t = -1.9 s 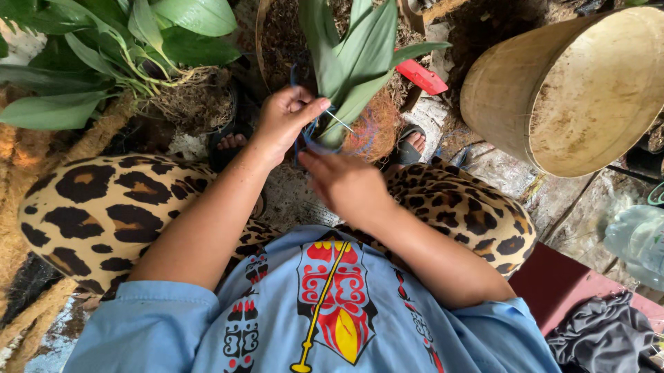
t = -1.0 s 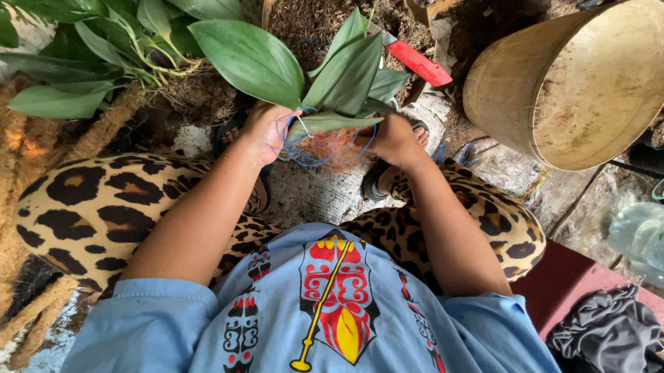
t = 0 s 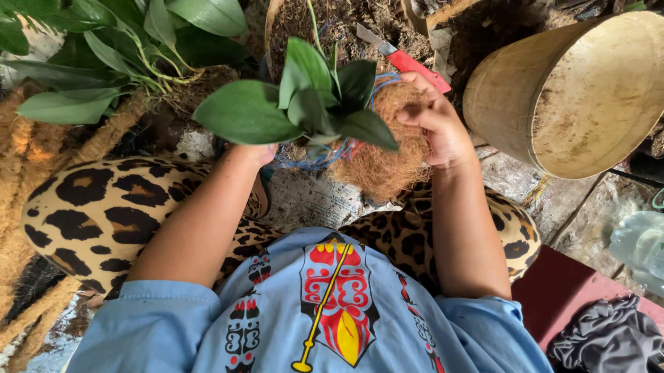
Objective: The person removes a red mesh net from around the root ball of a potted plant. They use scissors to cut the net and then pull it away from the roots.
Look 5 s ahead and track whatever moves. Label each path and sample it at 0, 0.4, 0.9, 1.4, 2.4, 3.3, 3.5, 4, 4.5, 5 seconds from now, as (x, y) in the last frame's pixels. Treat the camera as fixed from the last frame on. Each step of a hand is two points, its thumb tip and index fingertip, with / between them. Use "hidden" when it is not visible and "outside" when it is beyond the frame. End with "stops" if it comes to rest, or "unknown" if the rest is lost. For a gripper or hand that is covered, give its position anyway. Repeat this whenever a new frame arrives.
green leafy plant with root ball: (311, 109) (348, 118) (349, 141) (362, 161) (359, 137) (369, 93) (352, 91) (372, 121) (363, 111) (344, 58)
coconut fiber wrap with red mesh: (388, 145) (432, 112) (420, 89) (424, 96) (442, 92) (446, 121) (438, 135) (445, 137) (451, 143) (424, 129)
blue string with wire hook: (327, 153) (354, 62) (368, 89) (371, 95) (385, 81) (369, 135) (342, 134) (346, 77) (424, 74) (343, 99)
left hand: (288, 98)/(300, 89) (327, 106)/(332, 92) (349, 94)/(343, 91) (366, 128)/(332, 100) (354, 93)/(333, 82) (308, 107)/(319, 93) (303, 86)/(304, 71) (339, 119)/(317, 117) (316, 102)/(320, 108) (326, 128)/(306, 65)
right hand: (408, 114)/(403, 74) (443, 119)/(441, 73) (460, 121)/(449, 88) (459, 137)/(459, 100) (480, 102)/(481, 69) (466, 89)/(482, 59) (470, 103)/(475, 59) (460, 114)/(463, 68) (497, 98)/(506, 53) (481, 68)/(458, 51)

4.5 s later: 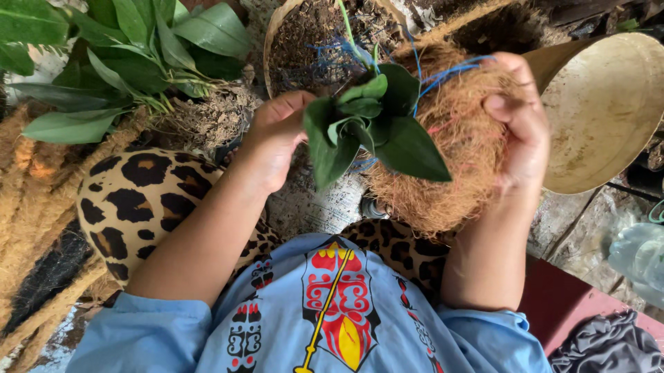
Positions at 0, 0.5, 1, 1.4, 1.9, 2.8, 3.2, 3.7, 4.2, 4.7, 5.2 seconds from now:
green leafy plant with root ball: (361, 119) (343, 70) (298, 34) (319, 92) (330, 104) (335, 85) (327, 86) (328, 88) (351, 86) (358, 99) (342, 96)
coconut fiber wrap with red mesh: (446, 150) (420, 137) (358, 94) (326, 42) (340, 32) (349, 24) (352, 24) (355, 21) (350, 15) (342, 4) (342, 4)
blue string with wire hook: (420, 85) (343, 109) (332, 100) (323, 93) (309, 83) (309, 83) (309, 83) (309, 83) (309, 83) (360, 50) (313, 60)
left hand: (317, 111)/(321, 117) (328, 136)/(308, 76) (338, 59)/outside outside (312, 8)/(301, 18) outside/(284, 32) outside outside outside (345, 64)/(343, 34) outside
right hand: (492, 108)/(499, 66) (476, 79)/(454, 63) (448, 35)/(424, 5) (421, 56)/outside (405, 73)/(421, 28) (309, 108)/(337, 72) (312, 115)/(328, 84) (331, 137)/(333, 109) (351, 119)/(360, 93) (336, 119)/(352, 85) (329, 137)/(342, 117)

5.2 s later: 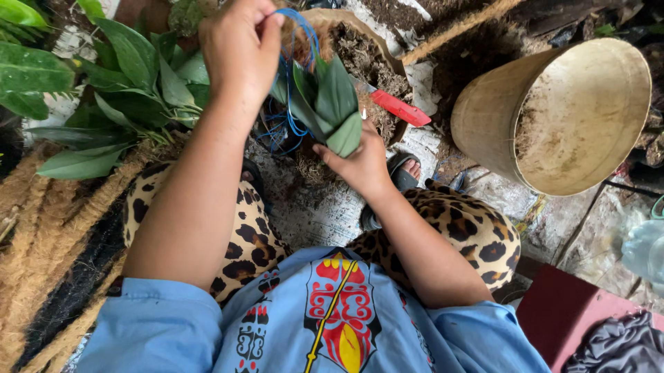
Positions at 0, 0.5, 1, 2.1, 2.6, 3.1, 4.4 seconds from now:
green leafy plant with root ball: (330, 114) (355, 103) (353, 103) (364, 104) (317, 121) (357, 115) (336, 97)
blue string with wire hook: (293, 83) (303, 92) (308, 72) (327, 92) (300, 97) (277, 101) (257, 87)
left hand: (275, 15)/(272, 19) (295, 38)/(269, 28) (317, 92)/(312, 93) (338, 117)/(331, 98) unknown
right hand: (321, 152)/(331, 133) (336, 129)/(349, 109) (335, 132)/(338, 110) (355, 115)/(345, 112) (316, 163)/(323, 121) (354, 141)/(353, 115) (451, 74)/(418, 37)

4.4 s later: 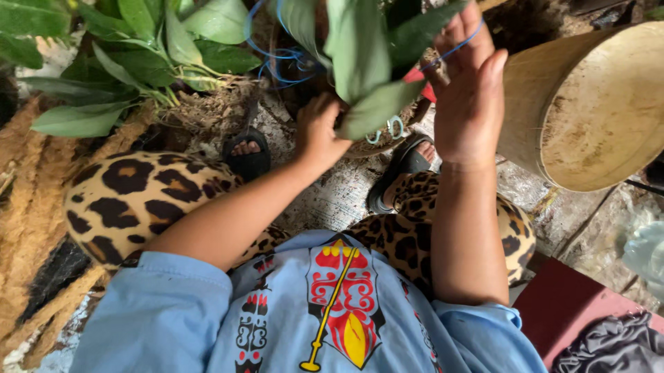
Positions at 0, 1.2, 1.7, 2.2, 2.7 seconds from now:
green leafy plant with root ball: (358, 73) (329, 102) (331, 93) (344, 89) (365, 89)
blue string with wire hook: (285, 57) (360, 110) (410, 90) (361, 125) (366, 126)
left hand: (357, 127)/(344, 110) (318, 108)/(344, 126) (318, 112)/(332, 113) (327, 115)/(333, 115) (329, 128)/(323, 113)
right hand: (503, 60)/(466, 13) (355, 113)/(361, 88) (415, 90)/(433, 73) (382, 137)/(387, 120) (384, 127)/(390, 129)

